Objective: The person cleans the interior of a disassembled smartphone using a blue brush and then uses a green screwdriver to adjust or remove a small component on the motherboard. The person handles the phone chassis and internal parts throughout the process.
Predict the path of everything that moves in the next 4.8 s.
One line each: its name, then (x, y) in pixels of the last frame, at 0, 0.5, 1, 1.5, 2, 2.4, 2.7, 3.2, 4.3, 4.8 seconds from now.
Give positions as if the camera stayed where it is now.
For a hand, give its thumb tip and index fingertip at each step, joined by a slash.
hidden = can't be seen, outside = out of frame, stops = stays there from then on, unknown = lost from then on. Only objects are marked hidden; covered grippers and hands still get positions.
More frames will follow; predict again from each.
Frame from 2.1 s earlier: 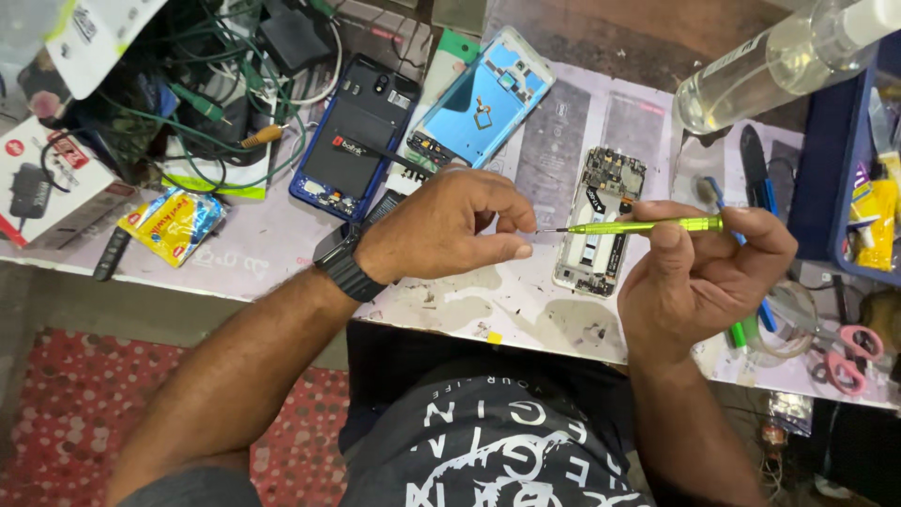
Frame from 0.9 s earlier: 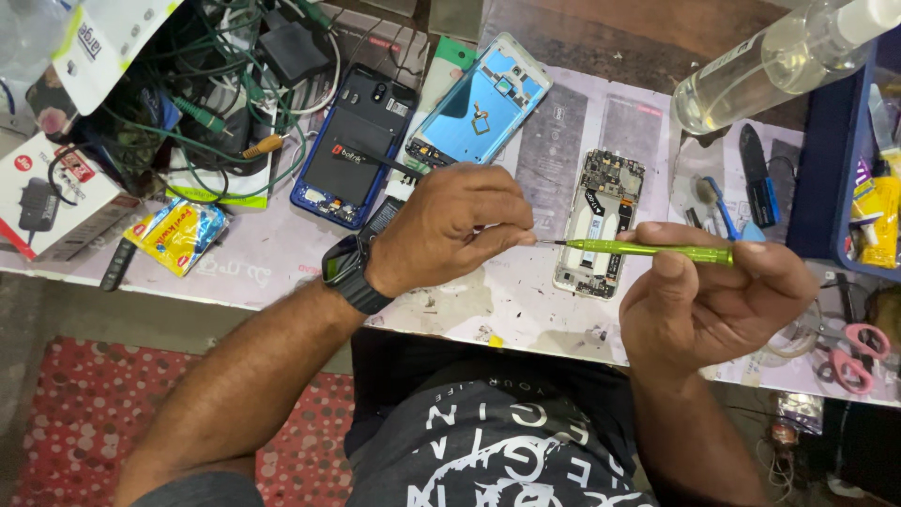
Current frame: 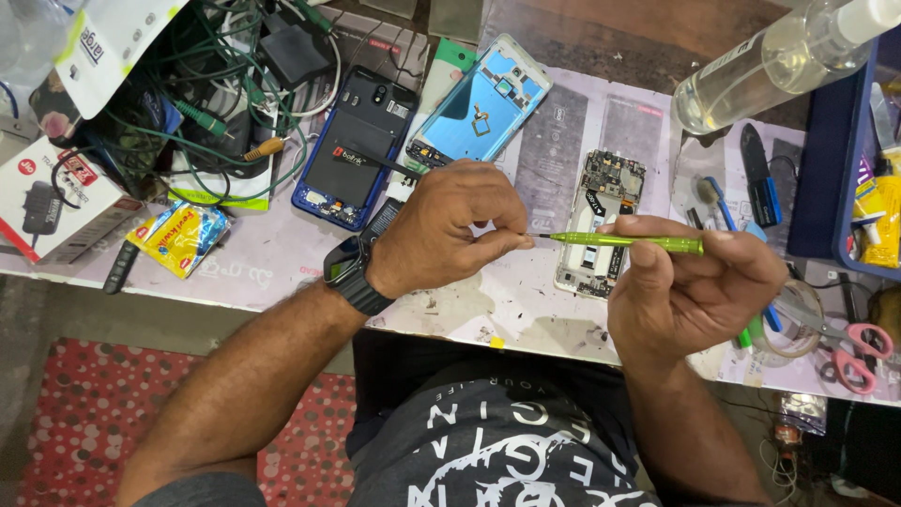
green metallic precision screwdriver: (624, 241) (625, 240) (622, 235) (621, 232) (626, 239) (668, 301) (655, 306) (645, 309) (626, 304) (624, 305)
left hand: (527, 241)/(515, 235) (533, 247)/(518, 235) (532, 247)/(518, 235) (532, 243)/(517, 235) (528, 254)/(520, 218) (520, 267)/(530, 260) (564, 258)/(606, 197) (561, 285)/(611, 183) (556, 292)/(604, 183) (555, 293)/(604, 183)
right hand: (652, 245)/(720, 240) (654, 243)/(722, 239) (650, 235)/(715, 232) (647, 232)/(709, 229) (658, 239)/(722, 237) (700, 304)/(760, 303) (688, 317)/(740, 313) (670, 320)/(715, 319) (651, 317)/(695, 307) (648, 315)/(690, 304)

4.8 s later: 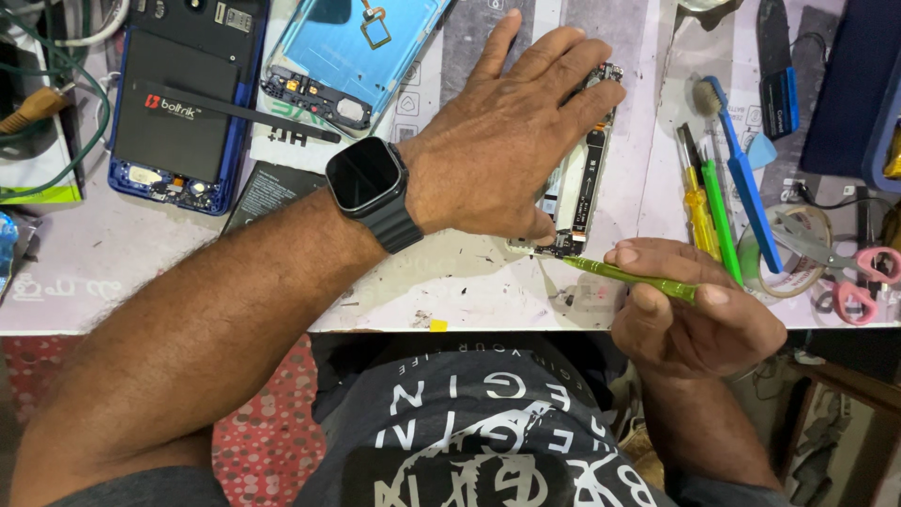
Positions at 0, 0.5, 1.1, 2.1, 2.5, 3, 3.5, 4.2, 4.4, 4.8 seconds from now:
green metallic precision screwdriver: (624, 275) (620, 274) (598, 281) hidden hidden (589, 268) (594, 275) (595, 273) (592, 274) (597, 265)
left hand: (538, 239)/(615, 83) (539, 239)/(617, 82) (545, 237)/(622, 78) (560, 223)/(654, 64) (553, 215)/(654, 61) stops
right hand: (655, 291)/(717, 282) (655, 290)/(713, 284) (582, 284)/(632, 276) (607, 291)/(639, 276) (605, 287)/(623, 272) (597, 277)/(619, 259) (602, 283)/(638, 265) (608, 276)/(646, 259) (609, 285)/(644, 270) (599, 268)/(643, 247)

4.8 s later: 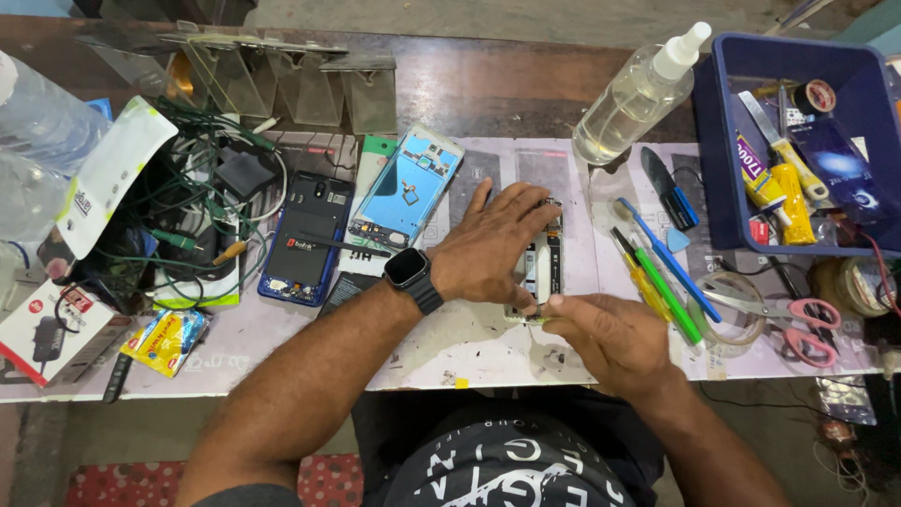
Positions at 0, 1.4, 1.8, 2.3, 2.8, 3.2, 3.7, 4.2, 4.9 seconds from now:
green metallic precision screwdriver: (541, 318) (534, 317) (531, 318) hidden hidden hidden (534, 316) (535, 315) (629, 306)
right hand: (548, 325)/(557, 295) (548, 320)/(553, 294) (549, 321)/(549, 295) (554, 328)/(538, 305) (541, 336)/(539, 305) (555, 332)/(537, 312) (550, 329)/(541, 313) (538, 322)/(540, 293) (617, 301)/(636, 272)

